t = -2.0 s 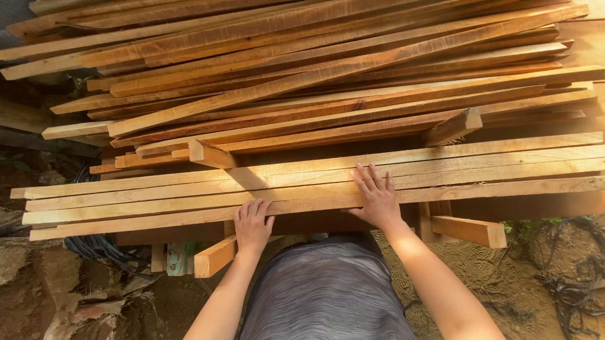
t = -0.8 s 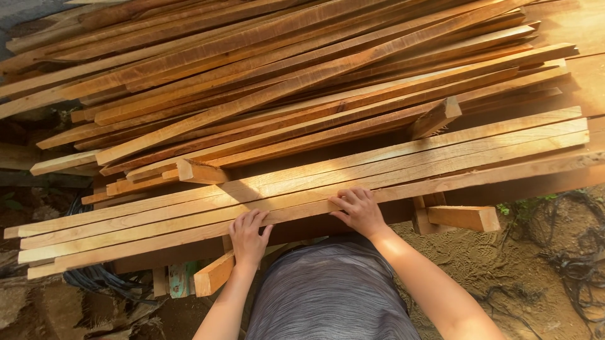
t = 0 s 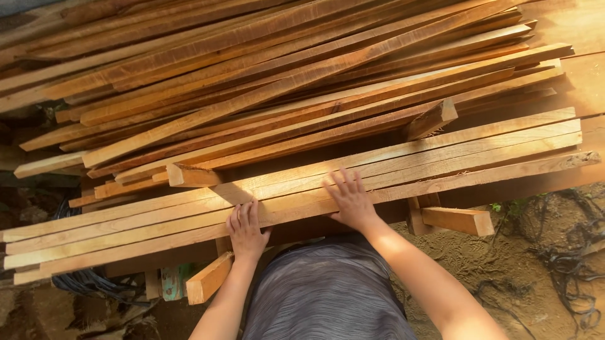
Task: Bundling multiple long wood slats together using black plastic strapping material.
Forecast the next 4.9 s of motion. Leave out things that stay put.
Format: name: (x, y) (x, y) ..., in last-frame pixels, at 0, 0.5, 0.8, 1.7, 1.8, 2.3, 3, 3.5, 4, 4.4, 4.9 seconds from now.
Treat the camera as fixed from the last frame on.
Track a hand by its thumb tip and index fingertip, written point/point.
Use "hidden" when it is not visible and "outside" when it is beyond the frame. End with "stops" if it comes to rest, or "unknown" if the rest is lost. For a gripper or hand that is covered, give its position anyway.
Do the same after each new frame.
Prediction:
bundle of pale wood slats: (302, 193) (295, 192) (303, 193) (294, 204) (296, 204) (263, 207) (270, 203) (261, 202) (257, 196) (265, 193) (265, 200)
left hand: (271, 227)/(256, 201) (286, 229)/(250, 210) (282, 213)/(297, 213) (281, 212)/(288, 214) (284, 209)/(293, 211) (205, 271)/(193, 274) (161, 249)/(189, 235) (149, 255)/(174, 238) (148, 255)/(173, 241) (145, 263)/(171, 248) (158, 267)/(182, 252)
right hand: (335, 217)/(324, 182) (306, 198)/(311, 158) (290, 184)/(305, 165) (290, 192)/(301, 186) (287, 187)/(299, 182) (196, 222)/(187, 199) (174, 212)/(197, 209) (149, 212)/(172, 212) (145, 211)/(164, 210) (155, 209)/(176, 206) (150, 217)/(184, 211)

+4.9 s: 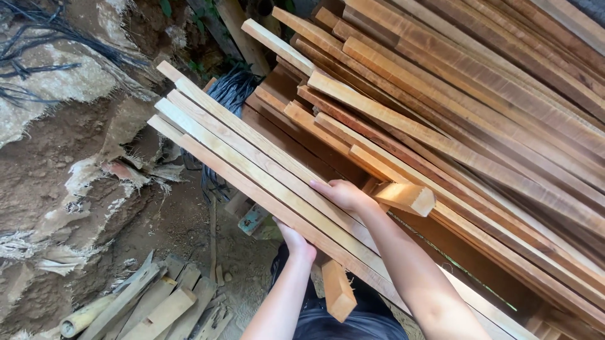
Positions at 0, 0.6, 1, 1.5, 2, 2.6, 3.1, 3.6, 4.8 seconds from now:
left hand: (268, 221)/(280, 217) (326, 183)/(319, 178) (310, 172)/(298, 178) (307, 165)/(294, 172) (301, 157)/(288, 164) (299, 151)/(287, 161) (302, 150)/(303, 145) (249, 229)/(269, 219) (236, 238)/(254, 226)
right hand: (309, 186)/(324, 198) (314, 195)/(322, 201) (313, 189)/(328, 200) (318, 186)/(324, 201) (319, 180)/(324, 194) (303, 174)/(309, 187) (299, 163)/(300, 182) (304, 191)/(313, 197) (280, 228)/(270, 187)

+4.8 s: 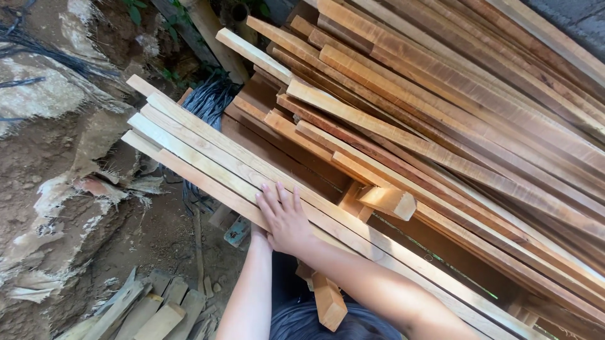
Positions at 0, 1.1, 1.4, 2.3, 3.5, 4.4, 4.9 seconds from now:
bundle of pale wood slats: (408, 281) (405, 283) (401, 281) (401, 286) (389, 290) (443, 333) (398, 316)
left hand: (225, 248)/(243, 233) (246, 216)/(263, 205) (244, 217)/(261, 207) (254, 214)/(269, 210) (283, 228)/(288, 232) outside/(457, 338) outside/(474, 319)
right hand: (271, 236)/(259, 195) (267, 235)/(257, 194) (285, 187)/(299, 185) (290, 204)/(299, 196) (300, 230)/(307, 208) outside outside

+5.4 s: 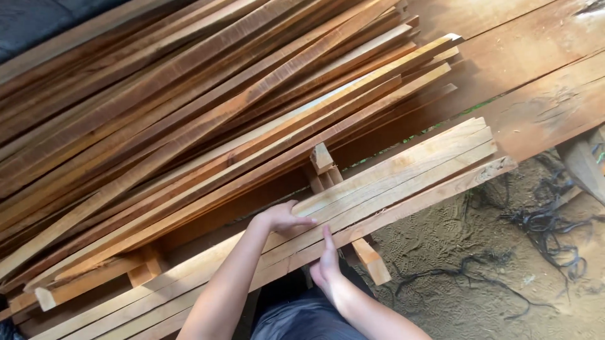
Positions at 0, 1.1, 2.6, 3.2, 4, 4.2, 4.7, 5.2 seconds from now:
bundle of pale wood slats: (241, 264) (247, 255) (231, 280) (236, 277) (226, 279) (227, 279) (232, 275) (169, 336)
left hand: (314, 223)/(296, 206) (336, 194)/(315, 204) (247, 295)/(238, 279) (232, 302)/(235, 288) (144, 326)/(180, 312) (145, 324)/(175, 316) (171, 320)/(205, 312) outside
right hand: (328, 226)/(315, 227) (360, 217)/(346, 220) (192, 289)/(224, 263) (200, 281)/(236, 262) (170, 301)/(192, 279) (168, 303)/(193, 279) (171, 301)/(176, 276) outside

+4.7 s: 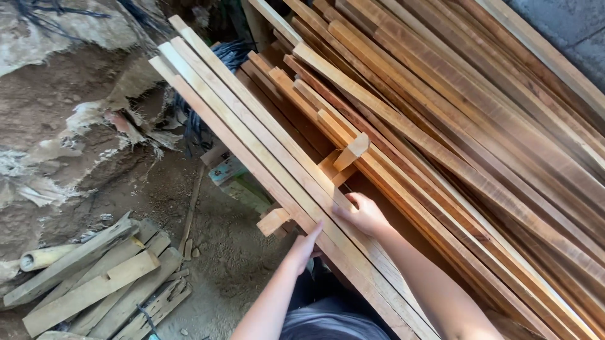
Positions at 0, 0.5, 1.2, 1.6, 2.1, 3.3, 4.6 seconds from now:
bundle of pale wood slats: (354, 250) (338, 238) (344, 224) (328, 225) (342, 233) stops
black plastic strap: hidden hidden hidden hidden (190, 114) (191, 105) (308, 214)
left hand: (325, 220)/(315, 233) (240, 186)/(247, 190) (267, 162)/(271, 174) (210, 139)/(211, 142) (185, 107)/(190, 106) (191, 105)/(189, 104) (246, 187)/(261, 186)
right hand: (335, 211)/(344, 201) (283, 167)/(287, 156) (255, 128)/(276, 144) (239, 116)/(256, 98) (193, 123)/(196, 120) (234, 112)/(226, 106) (293, 144)/(299, 151)

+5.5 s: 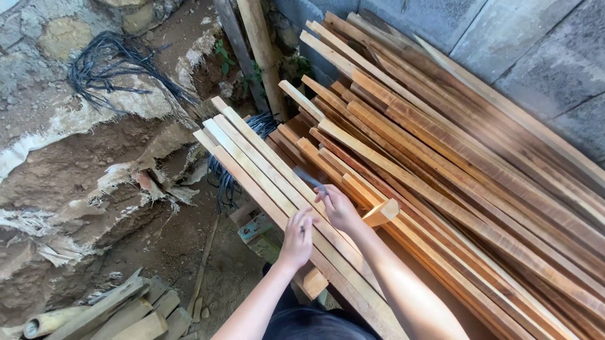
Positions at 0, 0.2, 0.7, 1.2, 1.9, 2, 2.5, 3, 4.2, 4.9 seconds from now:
black plastic strap: (310, 206) (304, 202) (304, 202) (334, 200) (321, 204) (318, 206) (320, 204) (317, 205) (327, 197) (328, 195)
left hand: (310, 218)/(318, 220) (314, 218)/(316, 204) (305, 204)/(316, 213) (344, 209)/(343, 205) (356, 185)/(341, 192) (356, 189)/(340, 194) (324, 204)/(321, 205) (324, 204)/(322, 207) (332, 200)/(324, 201) (327, 186)/(330, 189)
right hand: (323, 194)/(316, 203) (305, 201)/(300, 204) (313, 214)/(308, 208) (324, 201)/(320, 201) (326, 205)/(324, 204) (331, 203)/(326, 206) (327, 193)/(323, 196) (328, 205)/(325, 196) (331, 191)/(328, 200) (335, 192)/(328, 195)

